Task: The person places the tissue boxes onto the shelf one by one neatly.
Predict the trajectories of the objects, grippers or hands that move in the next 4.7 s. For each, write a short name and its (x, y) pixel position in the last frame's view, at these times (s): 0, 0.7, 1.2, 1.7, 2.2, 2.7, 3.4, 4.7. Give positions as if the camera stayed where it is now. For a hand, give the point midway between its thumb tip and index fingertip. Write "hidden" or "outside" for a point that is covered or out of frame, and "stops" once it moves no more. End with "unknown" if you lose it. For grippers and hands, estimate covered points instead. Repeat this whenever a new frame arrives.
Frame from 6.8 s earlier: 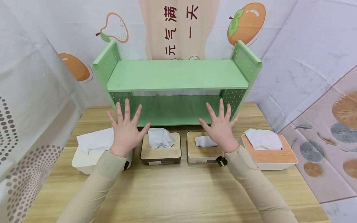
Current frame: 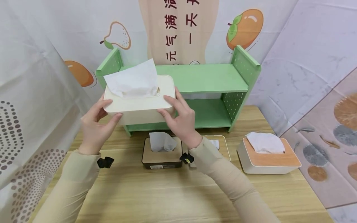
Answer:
cream tissue box: (140, 99) (151, 89) (150, 83) (150, 78) (149, 75) (149, 71) (148, 67) (147, 66)
left hand: (114, 108) (125, 95) (126, 89) (126, 79) (127, 71) (127, 67) (126, 62) (129, 65)
right hand: (159, 103) (169, 92) (168, 85) (166, 76) (165, 69) (164, 65) (162, 61) (158, 71)

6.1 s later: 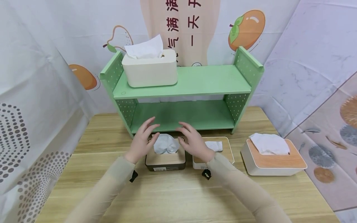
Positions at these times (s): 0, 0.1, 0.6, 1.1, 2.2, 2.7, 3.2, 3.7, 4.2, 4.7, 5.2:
black tissue box with wooden lid: (166, 154) (166, 154) (166, 154) (166, 154) (166, 154) (166, 154) (166, 148) (169, 142) (176, 138) (181, 131) (189, 121)
left hand: (157, 130) (156, 133) (157, 143) (158, 151) (157, 156) (158, 156) (157, 152) (157, 150) (160, 148) (164, 142) (171, 132)
right hand: (175, 134) (176, 137) (178, 148) (178, 155) (173, 159) (174, 159) (174, 154) (177, 148) (185, 145) (192, 139) (201, 130)

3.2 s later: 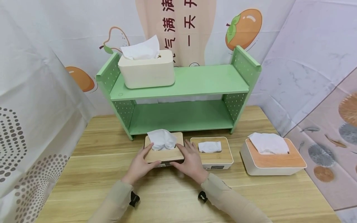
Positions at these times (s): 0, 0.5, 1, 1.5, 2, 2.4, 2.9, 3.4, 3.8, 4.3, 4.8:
black tissue box with wooden lid: (164, 149) (167, 143) (173, 139) (179, 132) (187, 122) (194, 106) (202, 96) (202, 89) (202, 83) (203, 79) (202, 74)
left hand: (155, 153) (155, 151) (157, 150) (161, 143) (168, 133) (176, 118) (182, 106) (183, 97) (185, 86) (187, 79) (188, 74)
right hand: (172, 155) (175, 149) (183, 145) (190, 139) (198, 130) (208, 115) (215, 105) (215, 96) (216, 85) (216, 78) (216, 73)

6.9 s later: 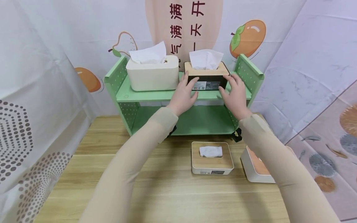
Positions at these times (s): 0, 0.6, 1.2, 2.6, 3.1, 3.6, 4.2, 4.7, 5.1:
small white tissue box with bamboo lid: (212, 158) (212, 158) (212, 158) (210, 158) (211, 158) (211, 158) (211, 158) (210, 155) (203, 147)
left hand: (197, 84) (195, 110) (197, 134) (199, 157) (198, 159) (199, 159) (199, 159) (198, 157) (189, 149)
right hand: (222, 80) (218, 108) (215, 132) (221, 157) (219, 158) (220, 159) (220, 159) (219, 157) (211, 149)

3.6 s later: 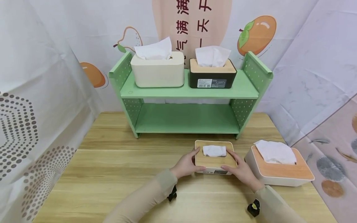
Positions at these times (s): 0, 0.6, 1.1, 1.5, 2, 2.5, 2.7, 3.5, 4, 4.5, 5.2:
small white tissue box with bamboo lid: (215, 157) (215, 158) (214, 155) (207, 146) (188, 138) (170, 134) (167, 133) (166, 133) (165, 130) (163, 124) (163, 120)
left hand: (203, 158) (203, 158) (201, 157) (193, 148) (173, 140) (154, 137) (151, 136) (151, 137) (150, 136) (149, 130) (150, 125)
right hand: (224, 159) (224, 159) (223, 156) (216, 149) (197, 143) (178, 138) (175, 136) (174, 136) (172, 134) (172, 129) (172, 124)

